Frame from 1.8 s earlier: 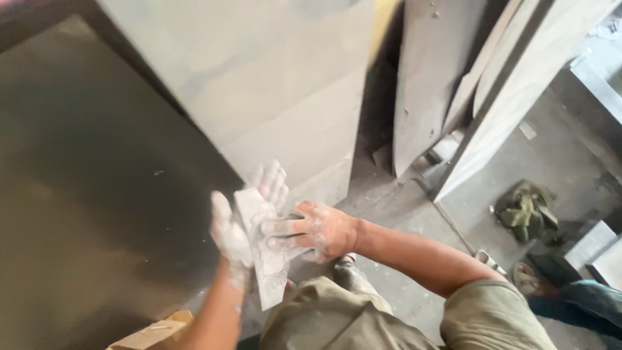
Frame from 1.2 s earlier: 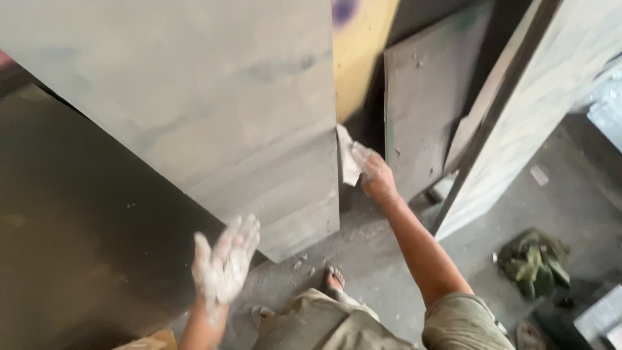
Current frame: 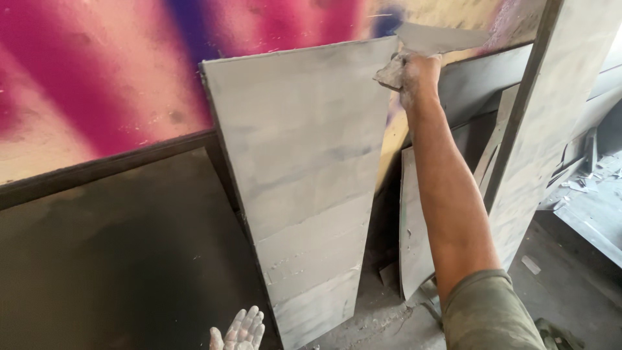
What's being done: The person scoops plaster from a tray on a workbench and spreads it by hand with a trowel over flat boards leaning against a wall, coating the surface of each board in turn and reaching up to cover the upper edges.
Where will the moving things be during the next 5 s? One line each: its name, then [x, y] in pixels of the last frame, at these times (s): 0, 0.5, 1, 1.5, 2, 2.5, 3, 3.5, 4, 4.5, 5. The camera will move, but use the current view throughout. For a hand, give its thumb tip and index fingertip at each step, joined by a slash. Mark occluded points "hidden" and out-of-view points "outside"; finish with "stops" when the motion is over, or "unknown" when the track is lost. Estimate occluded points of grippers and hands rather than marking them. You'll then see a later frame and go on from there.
plaster-covered wide scraper trowel: [426, 45] [225, 106] [303, 194] [224, 63] [284, 232] [353, 237] [247, 87] [447, 60] [383, 26] [291, 60] [284, 286]
left hand: [210, 323]/[245, 302] [152, 251]/[194, 214] [146, 315]/[176, 291] [186, 337]/[218, 320] [202, 334]/[235, 318] [207, 282]/[234, 266] [245, 305]/[280, 292] [285, 275]/[315, 272] [293, 278]/[318, 272] [277, 288]/[302, 279] outside
right hand: [404, 47]/[408, 37] [244, 118]/[238, 108] [325, 215]/[307, 188] [282, 57]/[246, 55] [308, 248]/[307, 227] [346, 280]/[341, 258] [284, 117]/[264, 102] [463, 85]/[456, 50] [421, 17]/[377, 37] [299, 105]/[295, 77] [303, 296]/[291, 277]

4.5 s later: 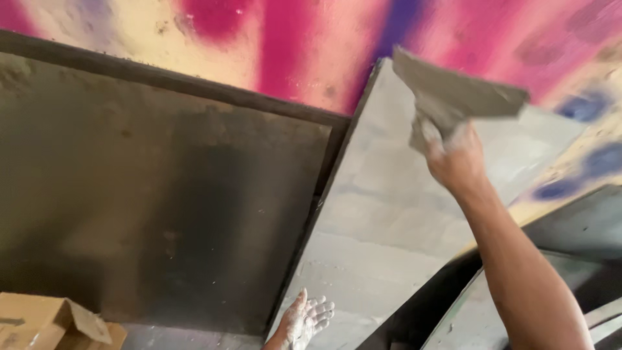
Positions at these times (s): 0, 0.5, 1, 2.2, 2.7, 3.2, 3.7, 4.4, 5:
plaster-covered wide scraper trowel: [451, 97] [307, 290] outside [428, 336] [401, 335] outside outside [362, 243] [306, 320]
left hand: [303, 286]/[327, 295] [221, 322]/[247, 328] [245, 287]/[272, 290] outside outside outside [261, 331]/[298, 342] [235, 305]/[269, 309] outside
right hand: [431, 140]/[445, 114] [318, 310]/[317, 286] outside [429, 347]/[411, 333] [408, 340]/[400, 332] outside outside [350, 274]/[352, 254] [288, 339]/[298, 317]

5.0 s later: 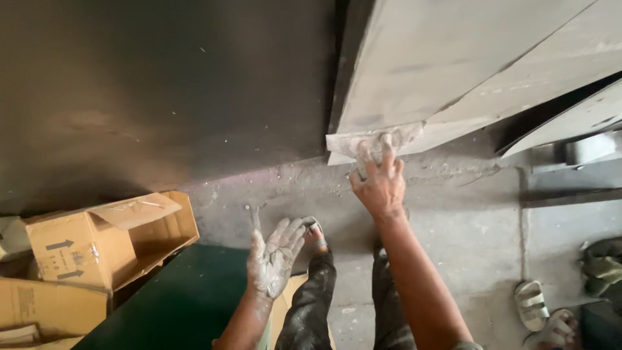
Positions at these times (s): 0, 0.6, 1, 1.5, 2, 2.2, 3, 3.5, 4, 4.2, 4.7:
plaster-covered wide scraper trowel: [375, 142] [472, 241] outside [447, 207] [534, 63] [461, 119] [563, 277] outside outside outside [482, 135]
left hand: [254, 233]/[291, 220] [492, 173]/[493, 168] [512, 150]/outside [377, 168]/[463, 124] [334, 221]/[379, 212] [299, 221]/[339, 206] [581, 204]/[538, 181] outside [372, 149]/[545, 117] [382, 183]/[479, 190] [317, 243]/[372, 238]
right hand: [355, 172]/[362, 143] [497, 254]/[466, 218] outside [466, 225]/[451, 205] [489, 128]/[541, 73] [435, 154]/[458, 118] [595, 308]/[549, 271] outside outside outside [462, 162]/[477, 138]

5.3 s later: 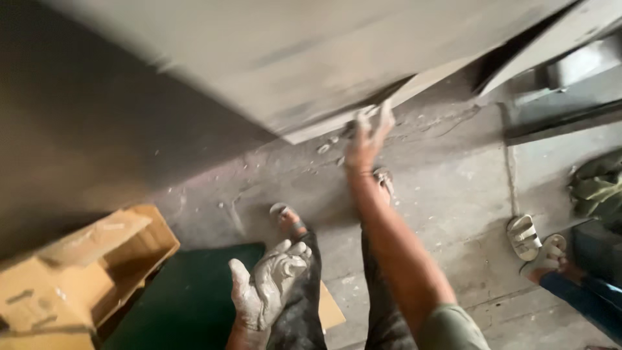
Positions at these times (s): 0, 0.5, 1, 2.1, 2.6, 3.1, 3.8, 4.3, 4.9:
plaster-covered wide scraper trowel: [374, 105] [268, 141] [291, 247] [296, 137] [279, 217] [367, 332] [201, 280] [92, 289] [61, 249]
tall grey plaster-coated board: [326, 49] [326, 49] [326, 49] [326, 49] [326, 49] [326, 49] [326, 49] [326, 49] outside
left hand: [229, 265]/[287, 247] [148, 292]/[190, 246] [231, 221]/[281, 178] [196, 258]/[244, 235] [187, 313]/[227, 252] [297, 345]/[354, 271] [253, 333]/[245, 313] [162, 329]/[156, 312] [136, 310]/[132, 275]
right hand: [366, 112]/[396, 96] [249, 143]/[287, 131] [317, 267]/[296, 242] [279, 141]/[311, 129] [289, 237]/[277, 221] outside/[354, 325] [352, 214]/[343, 188] [226, 112]/[224, 90] [297, 118]/[297, 88]

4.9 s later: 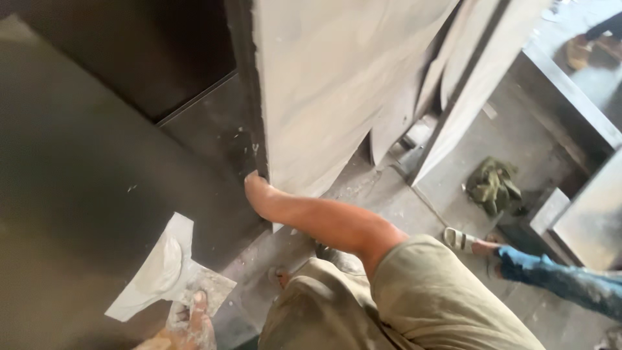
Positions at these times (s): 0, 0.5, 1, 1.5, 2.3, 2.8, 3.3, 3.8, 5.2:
plaster-covered wide scraper trowel: [167, 272] [193, 249] [231, 256] outside outside outside outside [231, 339] outside
tall grey plaster-coated board: [335, 87] [440, 100] [499, 87] [339, 211] [257, 242] [249, 184] [250, 134] [284, 61] [287, 24]
left hand: [200, 299]/[195, 286] [230, 273]/[225, 264] [273, 276]/[266, 272] [294, 349]/outside outside outside outside [269, 338]/[261, 329] [266, 261]/[266, 261]
right hand: [257, 200]/[253, 188] [317, 175]/[324, 172] [357, 170]/[362, 163] [365, 173]/[373, 168] [278, 194]/[281, 194] [306, 148]/[304, 145] [325, 35]/[303, 34] [359, 1]/outside outside

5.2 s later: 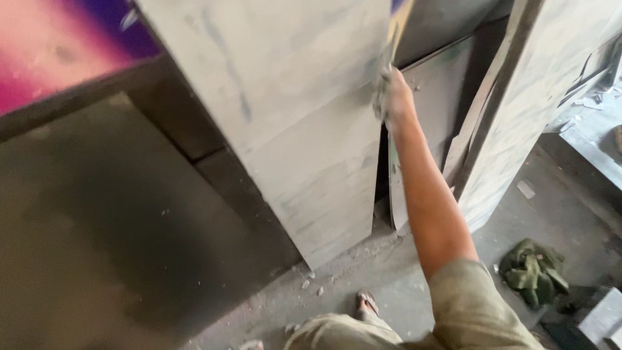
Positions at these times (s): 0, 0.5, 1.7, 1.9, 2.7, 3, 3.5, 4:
plaster-covered wide scraper trowel: [387, 73] [227, 126] [337, 210] [347, 193] [255, 108] [320, 71] [388, 28] [330, 188]
left hand: [266, 305]/[267, 306] [252, 312]/[256, 309] [279, 203]/[292, 168] [321, 203]/[324, 179] [297, 14]/[253, 17] [298, 22]/outside unknown
right hand: [384, 74]/[375, 85] [187, 134]/[243, 123] [364, 223]/[345, 208] [367, 213]/[347, 204] [273, 125]/[255, 121] [329, 83]/[317, 82] [410, 33]/[395, 42] [342, 208]/[331, 185]

